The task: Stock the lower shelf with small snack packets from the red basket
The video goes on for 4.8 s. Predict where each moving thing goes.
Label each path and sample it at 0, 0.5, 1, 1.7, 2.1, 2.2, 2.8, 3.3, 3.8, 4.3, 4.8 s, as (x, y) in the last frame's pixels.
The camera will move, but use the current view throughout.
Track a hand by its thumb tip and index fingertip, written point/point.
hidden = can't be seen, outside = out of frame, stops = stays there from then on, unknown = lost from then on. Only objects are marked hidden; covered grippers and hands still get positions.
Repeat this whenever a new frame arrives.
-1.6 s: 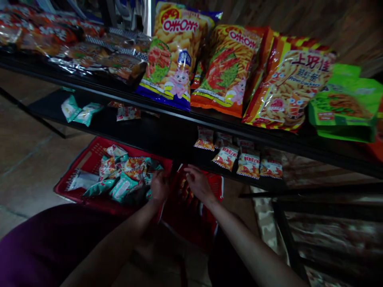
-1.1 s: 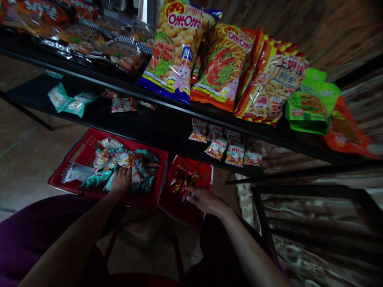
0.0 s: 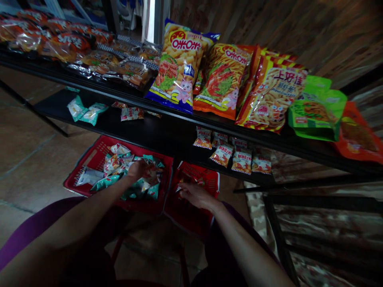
small white and orange snack packet with striped edges: (148, 170) (166, 171) (178, 184) (182, 184) (183, 186) (182, 188) (173, 169) (172, 167) (171, 172) (172, 171) (164, 170)
left hand: (147, 168)/(148, 169) (154, 168)/(150, 169) (171, 198)/(170, 195) (172, 194)/(171, 204) unknown
right hand: (181, 192)/(176, 186) (179, 174)/(179, 172) (188, 171)/(189, 170) (191, 168)/(190, 169) (190, 171)/(189, 171) (187, 174)/(186, 175) (193, 168)/(191, 168) (178, 180)/(179, 178) (174, 183)/(174, 180) (174, 187)/(174, 179) (180, 182)/(179, 170)

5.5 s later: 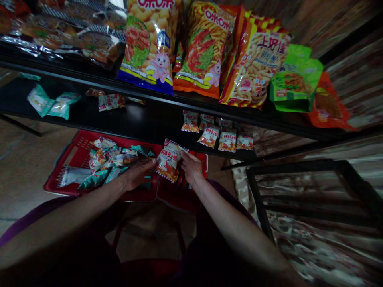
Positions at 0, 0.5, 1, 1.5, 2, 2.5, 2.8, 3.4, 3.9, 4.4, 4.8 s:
small white and orange snack packet with striped edges: (170, 160) (167, 159) (163, 157) (167, 157) (162, 158) (163, 159) (154, 161) (157, 161) (157, 158) (156, 161) (161, 156)
left hand: (157, 160)/(160, 164) (166, 173)/(165, 173) (164, 171)/(161, 170) (156, 159)/(159, 158) (159, 166)/(159, 160) (157, 165)/(154, 150) (155, 153)/(162, 153) (150, 145)/(154, 147) (143, 143)/(147, 146) (143, 145)/(146, 148) (157, 156)/(161, 157)
right hand: (181, 150)/(181, 153) (181, 150)/(182, 152) (168, 161)/(170, 158) (171, 160)/(172, 155) (170, 159)/(171, 155) (167, 161)/(167, 154) (163, 170)/(159, 159) (164, 169)/(164, 161) (167, 170)/(168, 165) (166, 168)/(165, 161) (168, 163)/(170, 159)

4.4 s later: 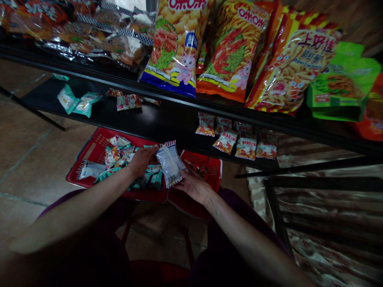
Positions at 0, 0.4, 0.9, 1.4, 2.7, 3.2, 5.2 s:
small white and orange snack packet with striped edges: (171, 164) (176, 159) (172, 160) (172, 163) (186, 165) (173, 152) (166, 161)
left hand: (159, 146)/(162, 150) (174, 159)/(176, 160) (172, 162)/(173, 160) (168, 161)/(170, 160) (177, 176)/(179, 175) (167, 168)/(169, 165) (165, 157)/(167, 157)
right hand: (182, 172)/(180, 165) (183, 167)/(185, 163) (181, 170)/(183, 165) (181, 168)/(182, 163) (201, 153)/(203, 160) (181, 168)/(183, 167) (184, 171)/(183, 162)

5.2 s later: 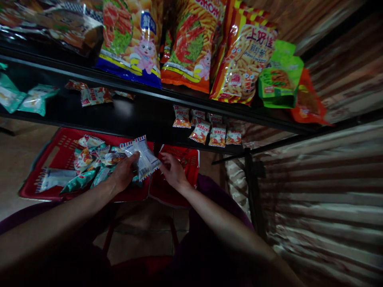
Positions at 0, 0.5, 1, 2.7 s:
small white and orange snack packet with striped edges: (141, 157) (145, 159) (149, 157) (153, 157)
right hand: (160, 165)/(159, 156) (155, 175)/(151, 170) (159, 168)/(159, 169) (160, 168)/(162, 163)

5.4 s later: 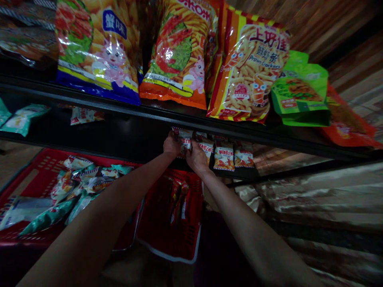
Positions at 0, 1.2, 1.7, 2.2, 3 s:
small white and orange snack packet with striped edges: (185, 144) (185, 148) (181, 150) stops
left hand: (180, 140)/(177, 134) (180, 144)/(177, 142) unknown
right hand: (188, 150)/(189, 139) (188, 145)/(188, 137) (188, 137)/(188, 133) (183, 133)/(180, 131) (188, 135)/(187, 132)

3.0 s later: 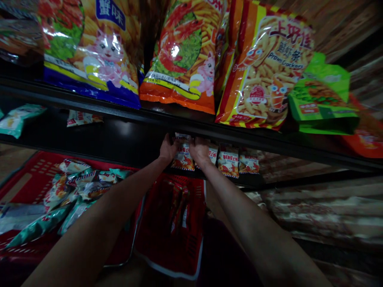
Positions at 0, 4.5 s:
left hand: (178, 143)/(171, 136) (180, 161)/(173, 150)

